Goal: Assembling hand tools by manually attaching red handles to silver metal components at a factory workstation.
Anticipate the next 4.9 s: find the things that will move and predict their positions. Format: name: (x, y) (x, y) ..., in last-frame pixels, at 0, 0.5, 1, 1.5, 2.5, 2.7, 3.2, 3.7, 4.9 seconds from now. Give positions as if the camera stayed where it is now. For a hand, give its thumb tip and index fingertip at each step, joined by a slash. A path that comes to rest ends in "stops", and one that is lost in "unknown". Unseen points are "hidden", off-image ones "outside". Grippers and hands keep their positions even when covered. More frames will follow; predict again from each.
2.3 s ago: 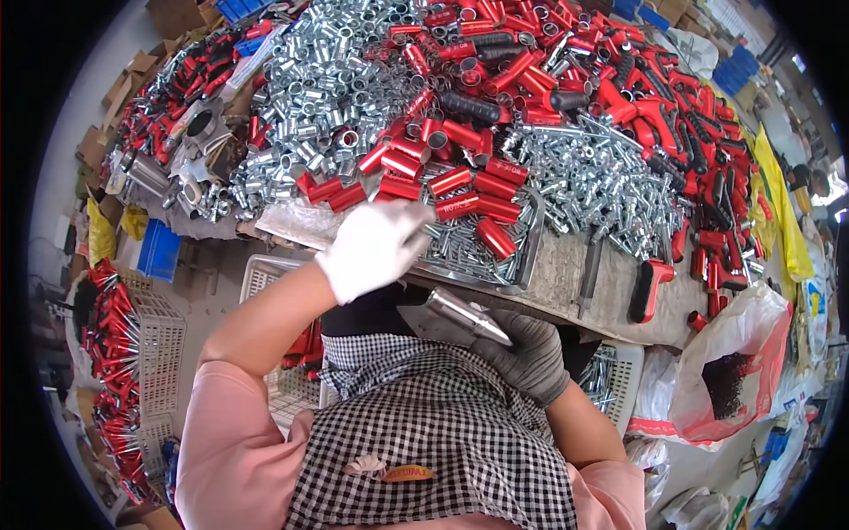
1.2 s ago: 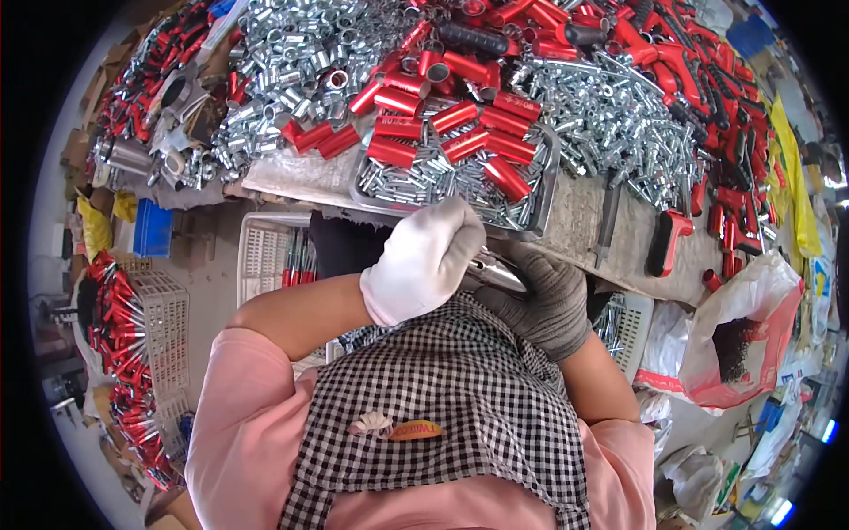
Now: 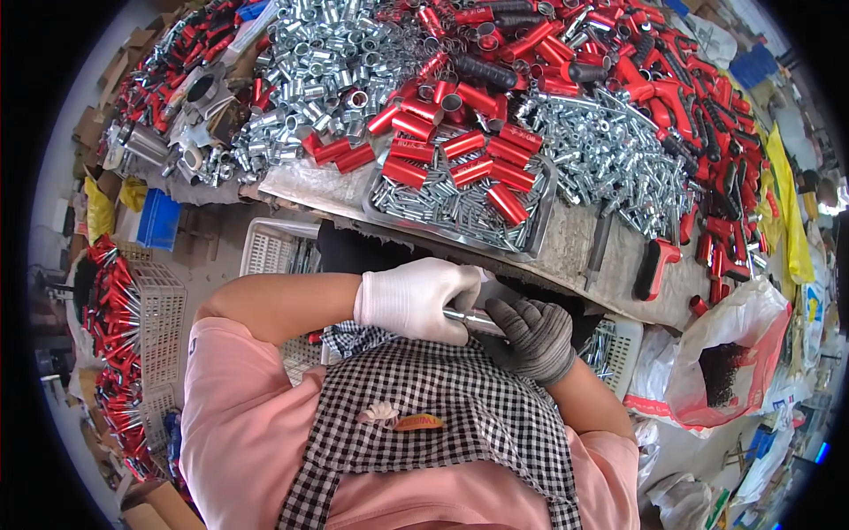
silver metal tool barrel: (474, 321) (477, 319) (476, 302) (493, 315) (492, 316) (504, 293) (544, 289) (567, 275) (500, 271)
red cylindrical sleeve: (507, 204) (507, 204) (507, 204) (507, 204) (507, 204) (508, 206) (513, 209) (517, 213) (483, 203)
left hand: (460, 340)/(456, 309) (451, 333)/(444, 308) (449, 319)/(462, 284) (440, 319)/(461, 299) (451, 318)/(478, 286) (473, 289)/(537, 221) (524, 293)/(561, 209) (511, 219)/(524, 194) (488, 215)/(505, 169)
right hand: (488, 335)/(491, 305) (481, 350)/(480, 306) (489, 329)/(499, 297) (502, 348)/(517, 302) (510, 348)/(508, 303) (528, 344)/(521, 303) (581, 340)/(539, 314) (576, 318)/(547, 297) (521, 322)/(483, 288)

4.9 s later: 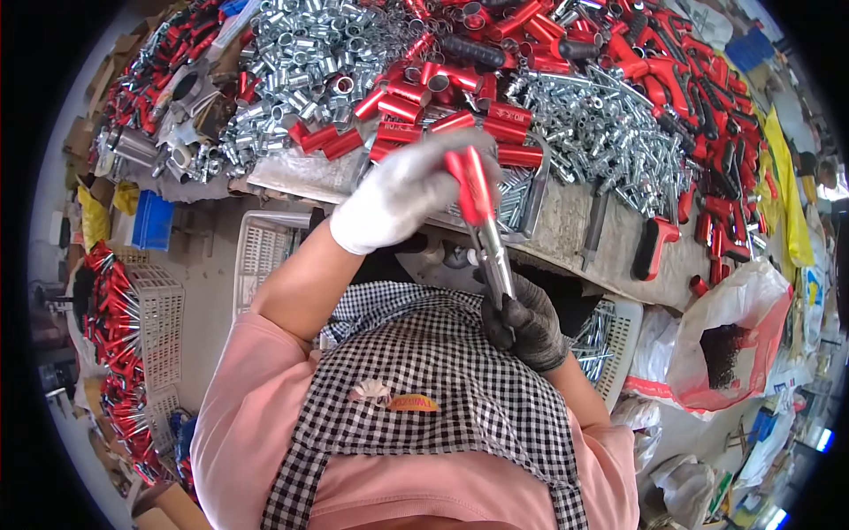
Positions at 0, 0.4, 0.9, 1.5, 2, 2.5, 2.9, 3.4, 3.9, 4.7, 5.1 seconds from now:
silver metal tool barrel: (492, 256) (469, 256) (470, 258) (455, 261) (395, 292) (407, 289) (398, 294) hidden hidden hidden hidden
red cylindrical sleeve: (471, 185) (457, 195) (451, 197) (432, 206) (401, 245) (420, 225) (417, 223) (434, 216) (445, 226) (420, 236) (448, 263)
red pistol-grip handle: hidden hidden hidden hidden hidden hidden hidden hidden hidden (603, 182) (530, 277)
dark coil spring: hidden hidden hidden hidden hidden hidden hidden hidden hidden (453, 232) (487, 267)
left hand: (476, 198)/(493, 150) (460, 195)/(480, 151) (459, 233)/(469, 156) (431, 212)/(457, 155) (408, 196)/(451, 200) (433, 256)/(447, 258) (431, 253)/(439, 257) (452, 247)/(439, 227) (458, 249)/(441, 231) (424, 251)/(416, 236) (437, 276)/(424, 255)
right hand: (515, 308)/(476, 273) (489, 290)/(446, 263) (501, 272)/(453, 271) (479, 283)/(439, 274) (498, 251)/(499, 225) (516, 100)/(509, 83) (528, 102)/(528, 92) (560, 136)/(547, 120) (499, 190)/(485, 116) (632, 145)/(605, 131) (523, 299)/(512, 253)

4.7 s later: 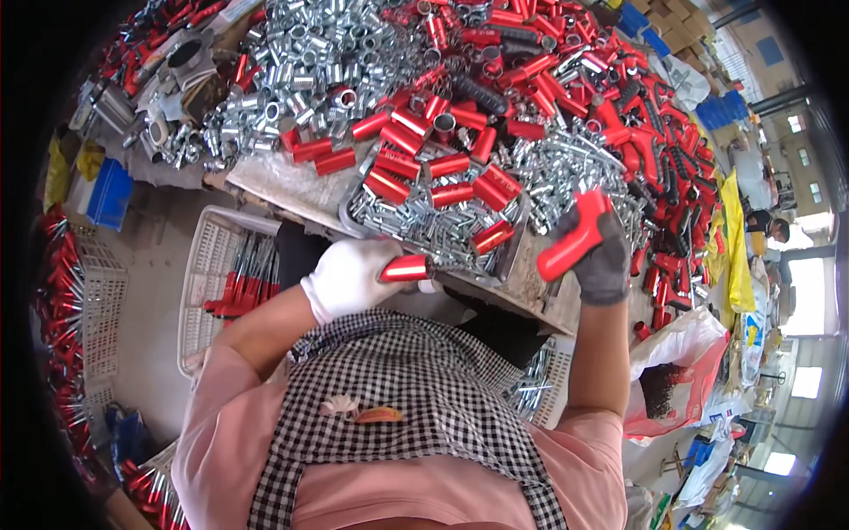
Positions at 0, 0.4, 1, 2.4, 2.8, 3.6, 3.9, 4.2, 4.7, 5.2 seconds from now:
silver metal tool barrel: hidden hidden (350, 268) (352, 261) (365, 165) (400, 308) (401, 302) (414, 293) (363, 284) (363, 281)
red cylindrical sleeve: (405, 269) (427, 296) (434, 300) (416, 293) (400, 248) hidden hidden hidden hidden hidden
red pistol-grip handle: (576, 238) (504, 317) (487, 346) (465, 318) (419, 310) (333, 336) (331, 341) hidden hidden hidden
dark coil spring: (434, 268) (461, 304) hidden hidden hidden hidden hidden hidden hidden hidden
silver nozzle insert: hidden hidden hidden hidden hidden hidden hidden (447, 290) (388, 270) (389, 267)
left hand: (404, 282)/(398, 267) (412, 308)/(401, 286) (408, 291)/(402, 275) (389, 288)/(384, 269) (349, 159)/(379, 147) (392, 344)/(393, 343) (413, 315)/(422, 307) (425, 310)/(430, 284) (385, 302)/(396, 271) (388, 301)/(391, 270)
right hand: (609, 212)/(584, 193) (495, 336)/(491, 295) (463, 351)/(458, 319) (451, 345)/(439, 297) (416, 307)/(419, 280) (573, 180)/(592, 156) (594, 158)/(585, 157) (435, 307)/(425, 273) (392, 288)/(350, 244) (341, 91)/(355, 76)

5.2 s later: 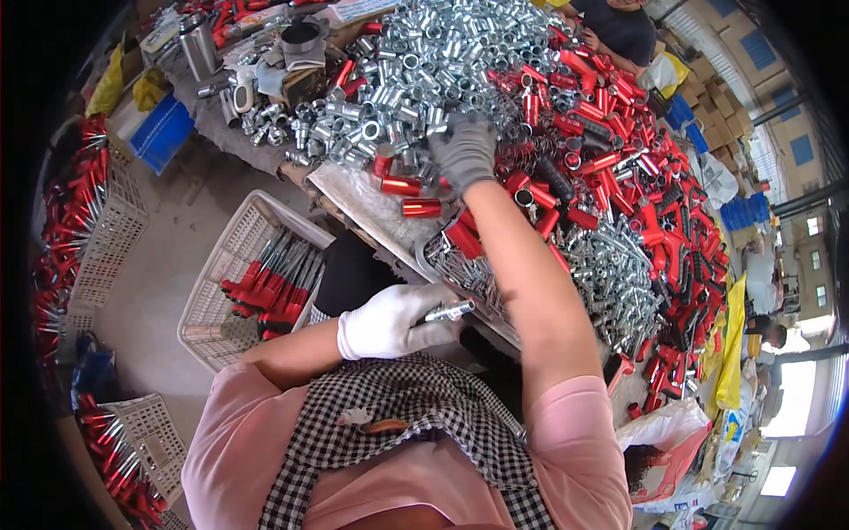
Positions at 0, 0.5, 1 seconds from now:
silver metal tool barrel: (431, 317) (456, 335) (454, 333)
silver nozzle insert: (458, 310) (497, 333) hidden
silver metal collar: hidden (523, 329) (493, 332)
left hand: (453, 339)/(456, 313) (455, 361)/(466, 334) (457, 358)/(460, 331)
right hand: (435, 133)/(448, 123) (511, 343)/(508, 311) (488, 356)/(495, 313)

